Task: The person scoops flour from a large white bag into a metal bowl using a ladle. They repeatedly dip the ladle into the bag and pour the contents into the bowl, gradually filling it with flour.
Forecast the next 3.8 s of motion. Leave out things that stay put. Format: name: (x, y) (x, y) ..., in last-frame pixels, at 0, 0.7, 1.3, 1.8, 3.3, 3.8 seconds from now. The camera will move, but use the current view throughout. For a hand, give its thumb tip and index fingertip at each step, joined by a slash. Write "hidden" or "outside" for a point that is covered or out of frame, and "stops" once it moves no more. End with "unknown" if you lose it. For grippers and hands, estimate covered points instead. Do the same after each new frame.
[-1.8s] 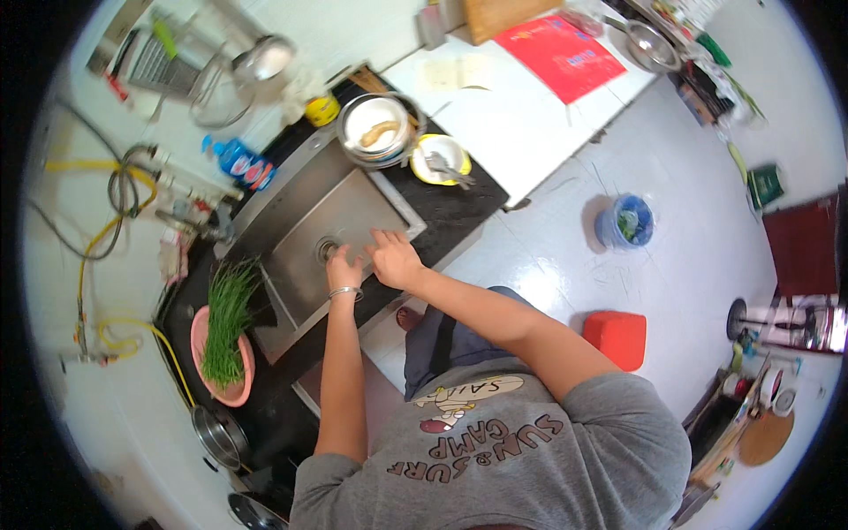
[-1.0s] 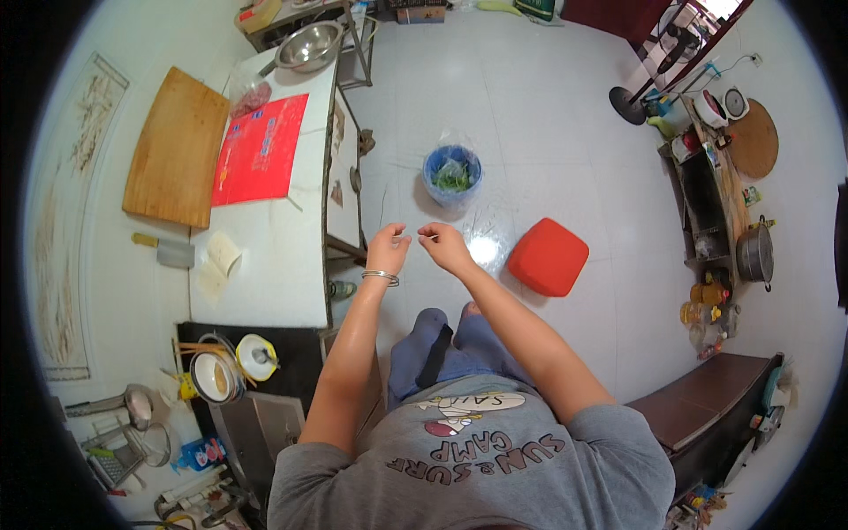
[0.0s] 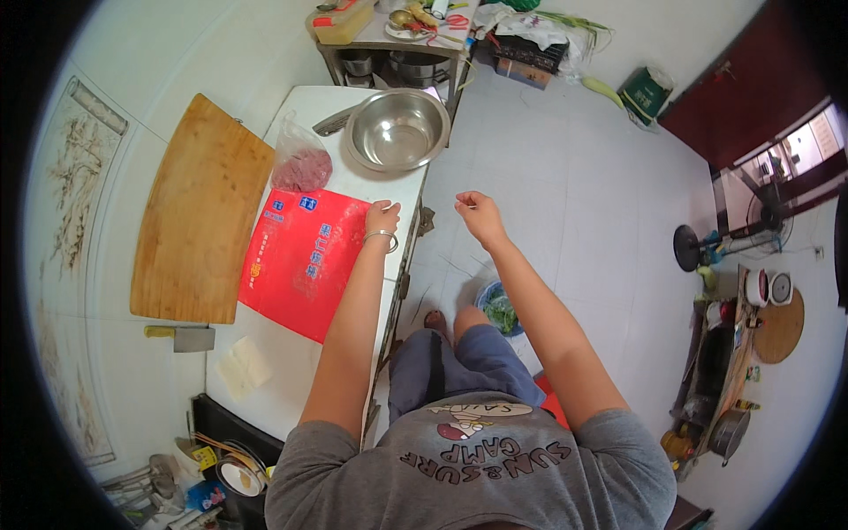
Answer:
stainless steel mixing bowl: (398, 130) (397, 123) (429, 52) (428, 53) (425, 44) (430, 26)
long-handled brass ladle: (408, 24) (408, 24) (408, 24) (408, 31) outside outside
left hand: (399, 205)/(390, 203) (378, 172)/(371, 183) (414, 82)/(408, 87) (433, 82)/(427, 88) (431, 69)/(427, 74) (430, 49)/(425, 54)
right hand: (458, 204)/(460, 199) (440, 113)/(440, 111) (450, 27)/(451, 27) (439, 52)/(440, 57) (457, 1)/(459, 3) outside

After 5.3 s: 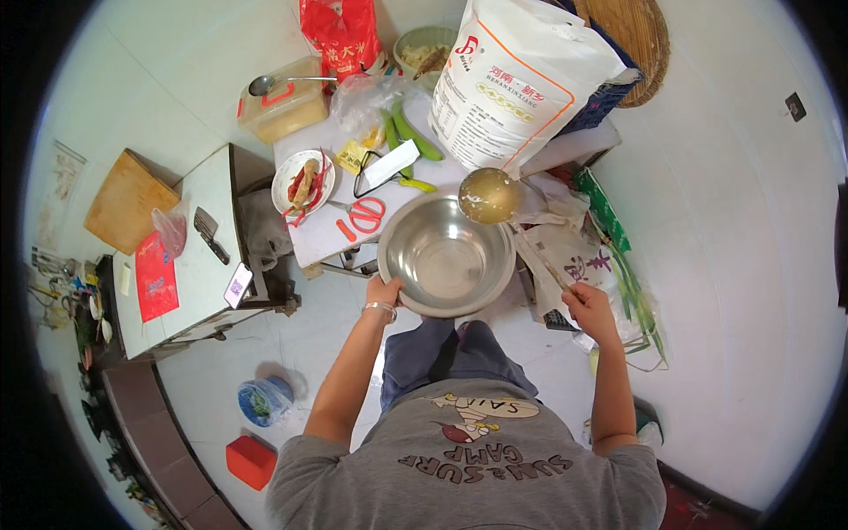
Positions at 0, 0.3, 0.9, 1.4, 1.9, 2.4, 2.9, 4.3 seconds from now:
stainless steel mixing bowl: (447, 254) (431, 238) (415, 198) (405, 184) (401, 179) stops
long-handled brass ladle: (501, 212) (466, 197) (440, 179) (446, 169) (448, 169) (466, 156) (433, 157) (377, 166)
left hand: (399, 281)/(398, 277) (382, 261)/(380, 258) (371, 225)/(353, 226) (368, 215)/(353, 220) (380, 213)/(350, 214) (412, 196)/(395, 184) (280, 288)/(266, 283) (259, 288)/(245, 273)
right hand: (566, 296)/(569, 303) (540, 274)/(546, 280) (516, 241)/(523, 246) (519, 229)/(526, 235) (525, 235)/(529, 246) (554, 236)/(553, 246) (506, 236)/(506, 247) (414, 265)/(411, 277)

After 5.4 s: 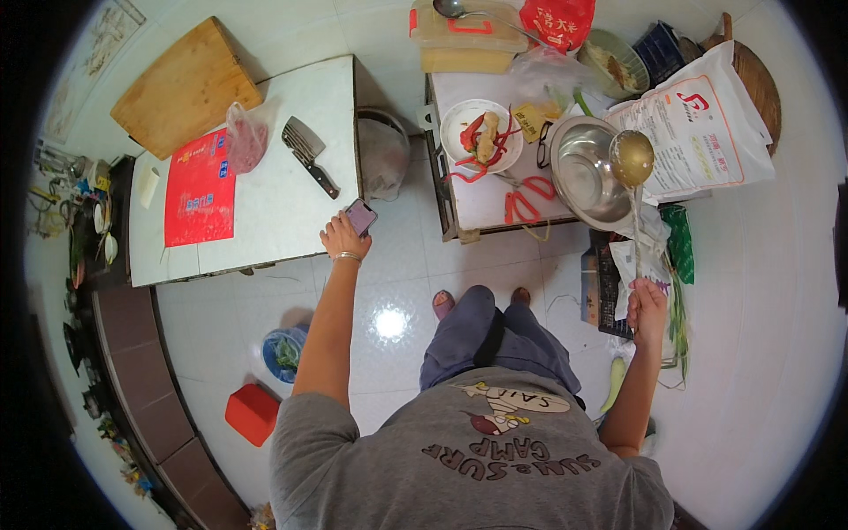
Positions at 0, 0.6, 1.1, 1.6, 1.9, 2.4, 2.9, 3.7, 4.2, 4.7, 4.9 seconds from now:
long-handled brass ladle: (635, 180) (681, 179) (795, 181) (790, 179) (791, 168) (785, 171) (784, 166) (777, 188) (770, 172) (779, 179) (776, 179)
left hand: (366, 238)/(342, 212) (535, 195)/(527, 173) (751, 181)/(759, 168) (736, 171)/(744, 163) (741, 185)/(752, 176) (732, 144)/(731, 136) (734, 144)/(730, 98) (739, 135)/(735, 142) (750, 141)/(744, 146) (744, 143)/(736, 145) (742, 145)/(735, 146)
right hand: (641, 280)/(634, 287) (686, 286)/(679, 291) (787, 265)/(783, 271) (800, 255)/(799, 260) (801, 253)/(800, 257) (793, 259)/(792, 261) (797, 253)/(797, 254) (790, 253)/(790, 250) (781, 196)/(781, 199) (792, 196)/(796, 204) (794, 196)/(798, 208)

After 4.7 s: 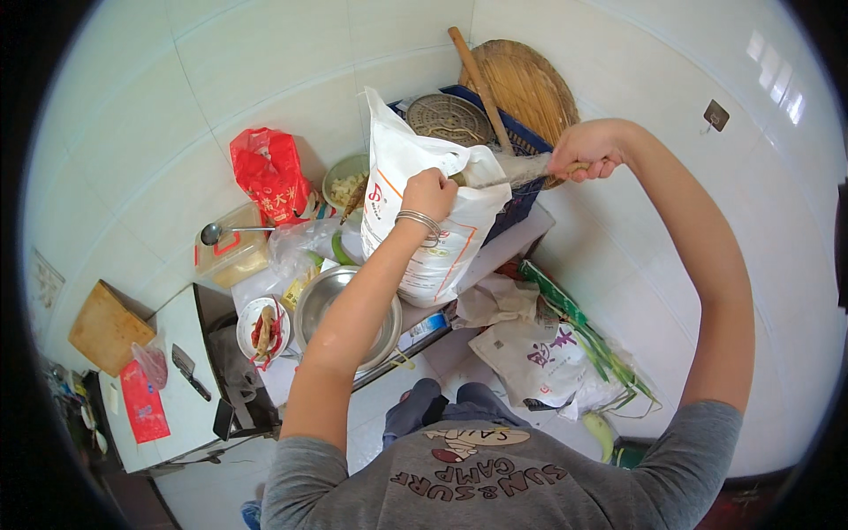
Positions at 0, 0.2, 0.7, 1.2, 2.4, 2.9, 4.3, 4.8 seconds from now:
long-handled brass ladle: (510, 180) (504, 186) (515, 182) (528, 173) (542, 152) (477, 163) (364, 306) (356, 299)
left hand: (452, 182)/(444, 194) (450, 187)/(441, 198) (451, 181)/(440, 189) (461, 175)/(444, 181) (433, 153)/(434, 151) (336, 199)/(357, 186) (324, 313)/(333, 316) (309, 308)/(319, 305)
right hand: (555, 175)/(570, 179) (561, 171)/(580, 178) (590, 164)/(608, 175) (610, 156)/(627, 169) (649, 143)/(666, 160) (635, 129)/(658, 149) (445, 335)/(444, 330) (457, 322)/(457, 337)

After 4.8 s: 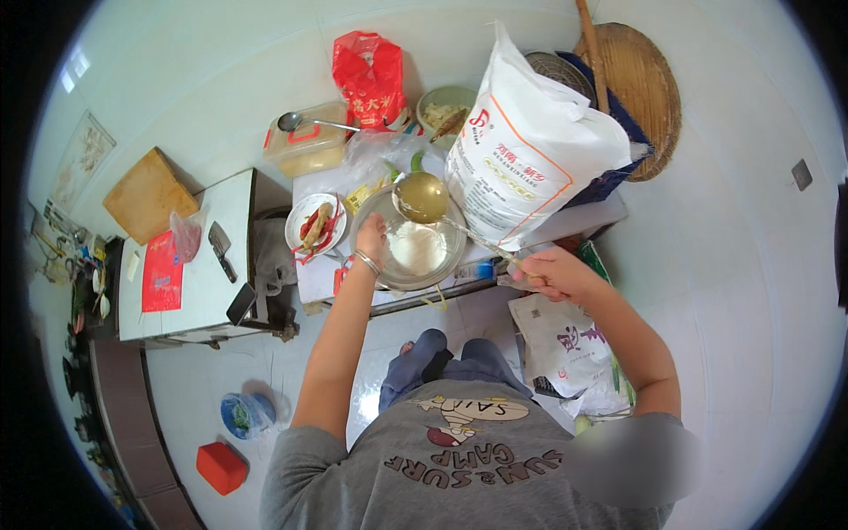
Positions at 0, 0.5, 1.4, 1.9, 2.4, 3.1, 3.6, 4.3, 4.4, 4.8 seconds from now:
long-handled brass ladle: (436, 209) (652, 124) (637, 146) (617, 144) (614, 155) (633, 153) (639, 146) (648, 141) (653, 138) (668, 123)
left hand: (374, 212)/(383, 214) (521, 132)/(522, 123) (574, 135)/(576, 129) (574, 133)/(579, 129) (573, 151)/(583, 128) (568, 151)/(580, 127) (583, 156)/(580, 110) (593, 157)/(575, 98) (596, 157)/(576, 97) (582, 152)/(555, 90)
right hand: (528, 264)/(522, 280) (742, 237)/(726, 253) (710, 206)/(712, 216) (650, 190)/(647, 192) (629, 164)/(640, 169) (675, 158)/(676, 175) (714, 163)/(715, 181) (738, 169)/(738, 187) (745, 169)/(744, 188) (772, 167)/(771, 190)

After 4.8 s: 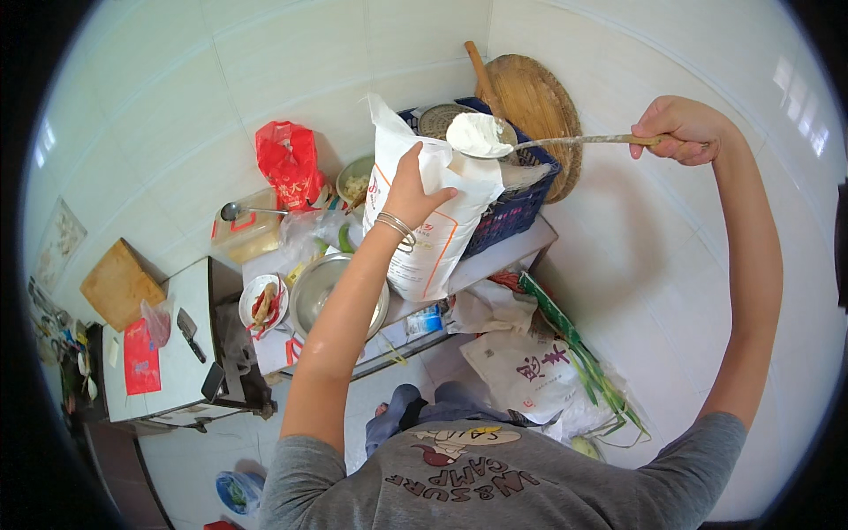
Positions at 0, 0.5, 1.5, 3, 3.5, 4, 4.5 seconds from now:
long-handled brass ladle: (501, 140) (355, 241) (350, 300) (406, 209) (502, 153) (488, 179) (461, 186)
left hand: (452, 194)/(417, 145) (337, 285)/(321, 262) (328, 315)/(321, 298) (353, 259)/(346, 232) (463, 185)/(460, 172) (449, 186)/(440, 179) (445, 202)/(442, 179)
right hand: (636, 131)/(644, 155) (456, 223)/(469, 240) (422, 340)/(411, 320) (542, 276)/(523, 283) (598, 214)/(598, 228) (566, 206)/(574, 210) (491, 219)/(492, 217)

